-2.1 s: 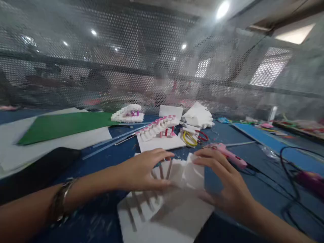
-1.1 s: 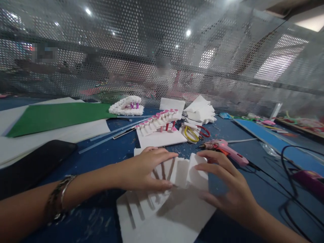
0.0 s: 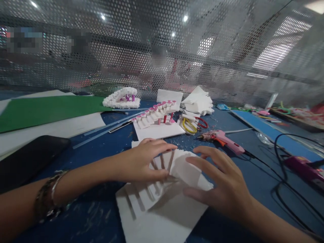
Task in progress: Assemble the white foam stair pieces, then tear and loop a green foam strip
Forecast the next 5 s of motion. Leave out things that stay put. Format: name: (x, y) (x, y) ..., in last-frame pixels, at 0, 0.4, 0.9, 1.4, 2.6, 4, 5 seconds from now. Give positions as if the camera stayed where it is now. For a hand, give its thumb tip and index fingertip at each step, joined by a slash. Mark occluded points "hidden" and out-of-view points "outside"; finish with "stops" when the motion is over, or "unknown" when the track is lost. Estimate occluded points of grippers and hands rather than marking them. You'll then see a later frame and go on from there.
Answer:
white foam staircase model on square base: (161, 198) (161, 199) (159, 201) (160, 201) (159, 206) (161, 205) (161, 200)
small white foam step piece: (188, 169) (187, 170) (187, 172) (185, 174) (185, 181) (184, 181) (186, 170)
left hand: (170, 175)/(177, 150) (170, 178)/(177, 149) (174, 185)/(177, 149) (171, 181)/(176, 151) (172, 195)/(183, 160) (172, 192)/(181, 160) (173, 183)/(176, 152)
right hand: (183, 187)/(189, 162) (182, 187)/(188, 164) (181, 192)/(185, 166) (191, 187)/(187, 174) (198, 198)/(182, 190) (196, 189)/(182, 183) (184, 187)/(186, 163)

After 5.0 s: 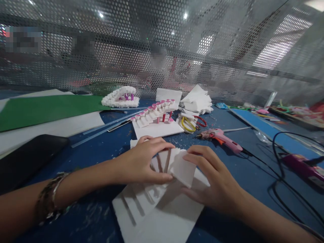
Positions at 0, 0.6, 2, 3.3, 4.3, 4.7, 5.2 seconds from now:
small white foam step piece: (184, 168) (182, 164) (182, 163) (182, 161) (183, 171) stops
left hand: (171, 180)/(175, 150) (170, 188)/(175, 144) (169, 175)/(173, 147) (169, 174)/(172, 146) (170, 182)/(179, 153) (169, 183)/(179, 154) (170, 185)/(179, 155)
right hand: (182, 184)/(184, 161) (183, 185)/(184, 158) (186, 176)/(183, 159) (185, 172)/(183, 160) (181, 182)/(178, 167) (188, 181)/(179, 173) (185, 181)/(179, 173)

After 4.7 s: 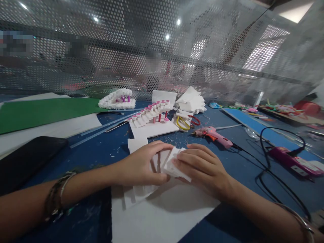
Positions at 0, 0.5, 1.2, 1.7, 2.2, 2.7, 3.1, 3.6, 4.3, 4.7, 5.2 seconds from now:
white foam staircase model on square base: (156, 194) (156, 195) (156, 194) (148, 180) (147, 175) (140, 162) (141, 161) (143, 170) (142, 173) stops
small white foam step piece: (177, 165) (178, 166) (174, 163) (163, 148) (162, 146) (160, 139) (159, 138) (163, 144) (163, 151) stops
pink hot glue gun: (213, 135) (213, 135) (213, 135) (213, 135) (213, 135) (212, 134) (211, 133) (220, 121) (210, 126) (208, 127) (206, 125)
left hand: (165, 175)/(174, 150) (166, 177)/(174, 150) (165, 175)/(173, 148) (159, 159)/(166, 137) (154, 154)/(163, 134) (146, 149)/(158, 127) (153, 152)/(156, 127) (151, 157)/(161, 130) (131, 165)/(149, 130) (108, 106)/(117, 94) (100, 108)/(96, 113)
right hand: (182, 171)/(173, 166) (179, 172)/(174, 166) (179, 165)/(173, 166) (169, 154)/(164, 155) (168, 148)/(160, 147) (185, 141)/(183, 131) (216, 140)/(223, 144) (223, 129)/(225, 132) (207, 135)/(215, 134) (205, 140)/(210, 130) (206, 139)/(210, 129)

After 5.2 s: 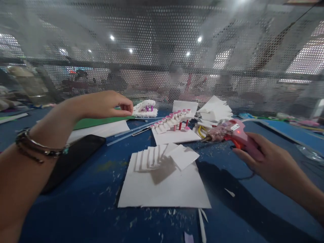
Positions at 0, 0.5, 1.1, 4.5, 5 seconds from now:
white foam staircase model on square base: (163, 175) (163, 175) (169, 199) (154, 185) (153, 192)
small white foam step piece: (184, 158) (184, 158) (195, 156) (176, 162) (178, 171)
pink hot glue gun: (234, 134) (231, 138) (237, 135) (230, 139) (222, 146)
left hand: (133, 113)/(129, 118) (139, 165)/(144, 148) (136, 179)/(148, 164) (149, 126)/(144, 130) (168, 176)/(177, 149)
right hand: (234, 150)/(239, 141) (230, 154)/(236, 143) (236, 149)/(241, 142) (232, 153)/(233, 142) (227, 162)/(228, 146)

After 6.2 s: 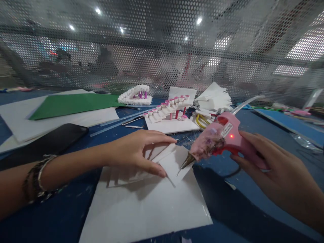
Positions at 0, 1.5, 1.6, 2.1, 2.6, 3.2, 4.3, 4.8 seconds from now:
white foam staircase model on square base: (146, 189) (146, 182) (145, 181) (145, 187) stops
small white foam step piece: (176, 165) (175, 158) (173, 157) (174, 154) stops
pink hot glue gun: (223, 138) (240, 126) (243, 123) (243, 125) (234, 132) (224, 139) (228, 142) hidden
small white foam step piece: hidden hidden hidden (145, 141) (145, 141) (151, 145) (156, 109) hidden
left hand: (167, 177)/(177, 145) (164, 169)/(172, 136) (163, 168)/(171, 133) (142, 115)/(143, 114) (130, 127)/(133, 125) (133, 147)/(155, 142) (142, 116)/(132, 114) unknown
right hand: (232, 155)/(229, 139) (242, 143)/(244, 128) (243, 139)/(247, 126) (241, 136)/(247, 137) unknown

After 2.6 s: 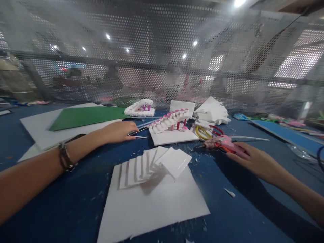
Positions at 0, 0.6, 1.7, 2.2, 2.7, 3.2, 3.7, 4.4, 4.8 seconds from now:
pink hot glue gun: (229, 142) (221, 149) (223, 151) (256, 176) stops
small white foam step piece: (149, 151) (155, 154) (162, 123) hidden (197, 188) (194, 193) (206, 184) (200, 164) (197, 177)
left hand: (136, 137)/(138, 136) (139, 155)/(158, 151) (151, 129)/(142, 126) unknown

